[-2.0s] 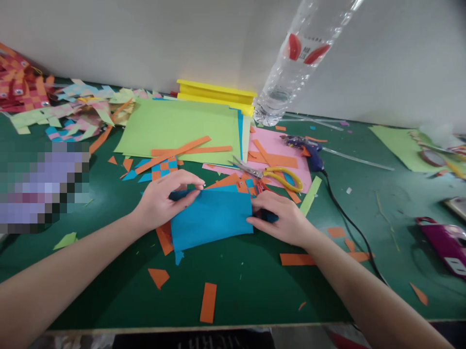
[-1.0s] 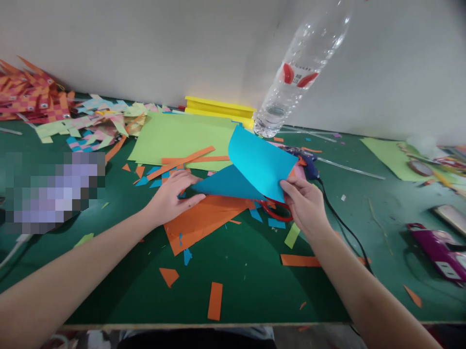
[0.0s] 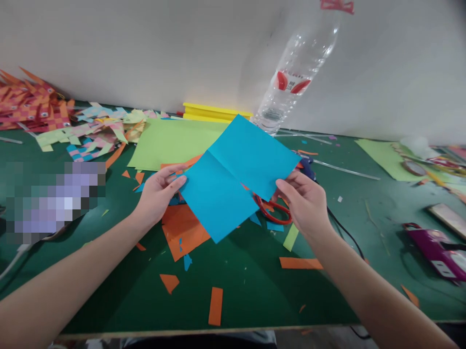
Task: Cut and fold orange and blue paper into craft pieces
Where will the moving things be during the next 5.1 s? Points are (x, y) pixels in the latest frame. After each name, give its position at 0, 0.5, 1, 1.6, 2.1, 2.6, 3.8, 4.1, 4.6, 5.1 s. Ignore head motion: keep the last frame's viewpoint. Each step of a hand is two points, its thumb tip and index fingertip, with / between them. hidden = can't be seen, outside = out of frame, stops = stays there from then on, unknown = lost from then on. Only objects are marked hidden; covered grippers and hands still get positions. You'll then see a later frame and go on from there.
small folded blue paper with a notch: (234, 175) (229, 184) (222, 205) (224, 203) (222, 208) (222, 190) (234, 192) (236, 190) (241, 185) (235, 183)
left hand: (186, 177)/(188, 169) (181, 179)/(195, 182) (200, 198)/(192, 208) (200, 197)/(188, 207) (198, 197)/(201, 201) (179, 186)/(191, 180) (158, 167)/(163, 167) (165, 172)/(174, 175) (168, 175)/(178, 177) (169, 175)/(179, 178)
right hand: (276, 180)/(277, 184) (267, 182)/(268, 184) (259, 195)/(262, 198) (260, 193)/(262, 193) (250, 213)/(256, 188) (260, 197)/(259, 194) (264, 188)/(263, 188) (268, 185)/(266, 187) (272, 183)/(270, 186) (263, 187)/(267, 184)

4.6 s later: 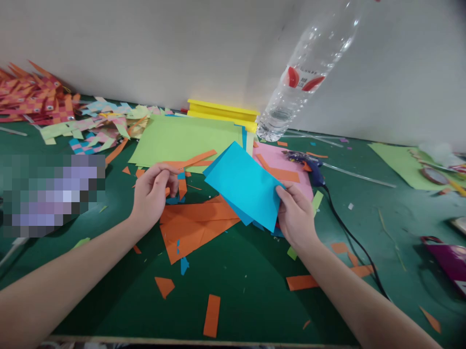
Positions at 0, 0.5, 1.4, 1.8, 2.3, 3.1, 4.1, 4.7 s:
small folded blue paper with a notch: (244, 187) (237, 184) (267, 170) (267, 162) (244, 180) (213, 178) (195, 134) (167, 115)
long orange paper strip: (189, 162) (189, 162) (189, 162) (189, 162) (189, 162) (189, 162) (165, 155) (145, 147)
left hand: (168, 173)/(178, 176) (168, 173)/(179, 177) (169, 173)/(180, 177) (170, 173)/(180, 177) (154, 163)/(164, 166) (147, 157)/(158, 160) (153, 158)/(164, 162) (154, 159)/(164, 162)
right hand: (277, 186)/(276, 189) (268, 190)/(272, 186) (267, 192)/(270, 187) (268, 192)/(269, 189) (263, 195)/(273, 187) (211, 233)/(209, 190) (218, 125)/(213, 114) (221, 126)/(217, 124)

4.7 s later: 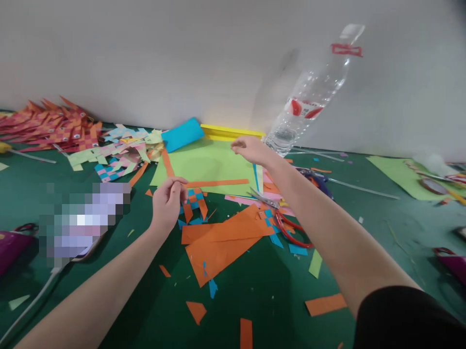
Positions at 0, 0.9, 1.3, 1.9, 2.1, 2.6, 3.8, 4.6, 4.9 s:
large blue paper sheet: (256, 175) (256, 175) (274, 153) hidden hidden hidden (279, 160) (280, 165) (284, 169)
stack of light green paper sheets: (206, 167) (206, 167) (214, 164) (221, 167) (222, 166) (221, 165) (217, 171) (217, 173) (218, 175)
left hand: (178, 184)/(188, 186) (204, 200)/(206, 201) (207, 204)/(209, 205) (208, 205)/(210, 207) (209, 206)/(210, 207) (209, 207)/(211, 209) (210, 208)/(213, 211) stops
right hand: (234, 150)/(229, 147) (250, 159)/(250, 157) (253, 161)/(254, 158) (261, 157)/(255, 163) (257, 160)/(252, 164) (263, 168)/(259, 165) (262, 182)/(258, 176) stops

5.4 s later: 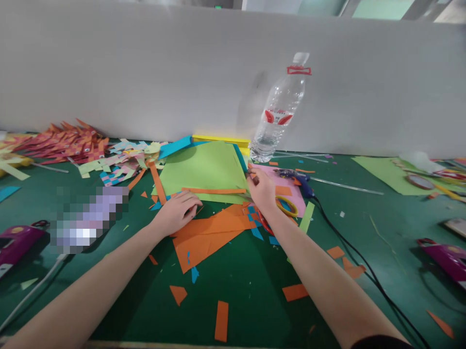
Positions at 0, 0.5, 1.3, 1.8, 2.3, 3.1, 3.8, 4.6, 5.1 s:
large blue paper sheet: (240, 158) (228, 142) (294, 154) (265, 160) (238, 166) (239, 189) (227, 187) (224, 183) (223, 185)
stack of light green paper sheets: (202, 171) (181, 183) stops
left hand: (195, 206)/(201, 207) (195, 205)/(200, 196) (195, 206)/(200, 196) (196, 202)/(199, 190) (183, 192)/(193, 197) (175, 182)/(192, 191) (193, 195)/(199, 200) (200, 205)/(204, 205) (201, 207)/(202, 211)
right hand: (248, 177)/(245, 173) (255, 168)/(253, 167) (346, 132)/(342, 129) unknown

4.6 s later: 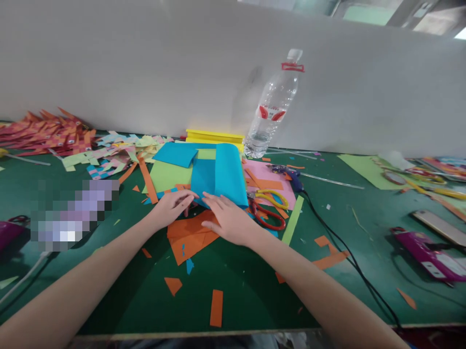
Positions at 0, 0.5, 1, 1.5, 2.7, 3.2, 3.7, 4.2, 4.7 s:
large blue paper sheet: (219, 176) (218, 178) (237, 187) (238, 187) (202, 172) (201, 175) (203, 178) (210, 182) (207, 178)
left hand: (195, 197)/(199, 198) (196, 199)/(197, 204) (195, 201)/(200, 192) (195, 202)/(202, 195) (167, 180)/(177, 183) (166, 180)/(172, 185) (166, 183)/(171, 188) (173, 186)/(179, 195) (190, 193)/(198, 189)
right hand: (200, 225)/(201, 200) (201, 235)/(199, 217) (203, 243)/(198, 228) (203, 245)/(196, 231) (216, 209)/(211, 200) (221, 200)/(218, 179) (235, 199)/(221, 194) (248, 181)/(269, 159) (219, 204)/(230, 177)

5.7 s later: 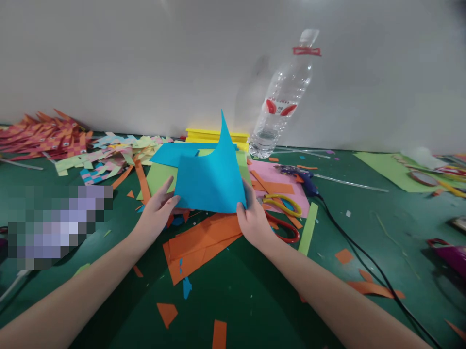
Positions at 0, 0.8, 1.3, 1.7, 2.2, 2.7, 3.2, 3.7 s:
large blue paper sheet: (211, 179) (198, 197) (200, 193) (202, 185) stops
left hand: (179, 193)/(171, 175) (176, 190)/(187, 195) (178, 189)/(181, 190) (197, 207)/(193, 192) (195, 205)/(190, 215) (193, 203)/(185, 218) (194, 203)/(188, 220) (194, 202)/(188, 215)
right hand: (239, 200)/(240, 175) (227, 221)/(212, 193) (219, 223)/(211, 198) (213, 226)/(211, 196) (215, 226)/(212, 198) (216, 226)/(211, 199) (214, 232)/(210, 206) (212, 231)/(208, 207)

